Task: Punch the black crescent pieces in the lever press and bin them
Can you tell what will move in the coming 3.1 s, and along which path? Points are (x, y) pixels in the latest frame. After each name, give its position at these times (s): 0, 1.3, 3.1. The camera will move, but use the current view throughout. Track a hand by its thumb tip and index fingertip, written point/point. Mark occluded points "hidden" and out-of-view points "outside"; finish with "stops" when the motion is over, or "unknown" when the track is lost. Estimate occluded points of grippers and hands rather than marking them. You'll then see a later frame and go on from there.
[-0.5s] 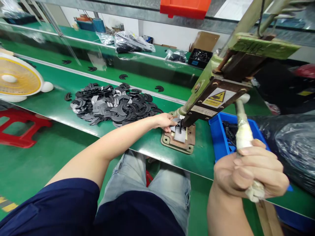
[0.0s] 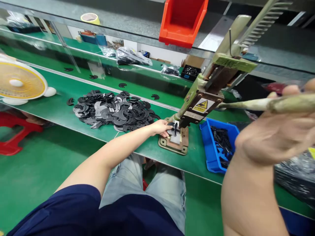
small curved black piece: (176, 129) (173, 146) (175, 102)
flat black crescent piece: (173, 127) (175, 143) (175, 102)
left hand: (173, 127)/(169, 129) (175, 145)/(167, 148) (159, 138)/(156, 140)
right hand: (295, 135)/(310, 117) (175, 154)/(174, 150) unknown

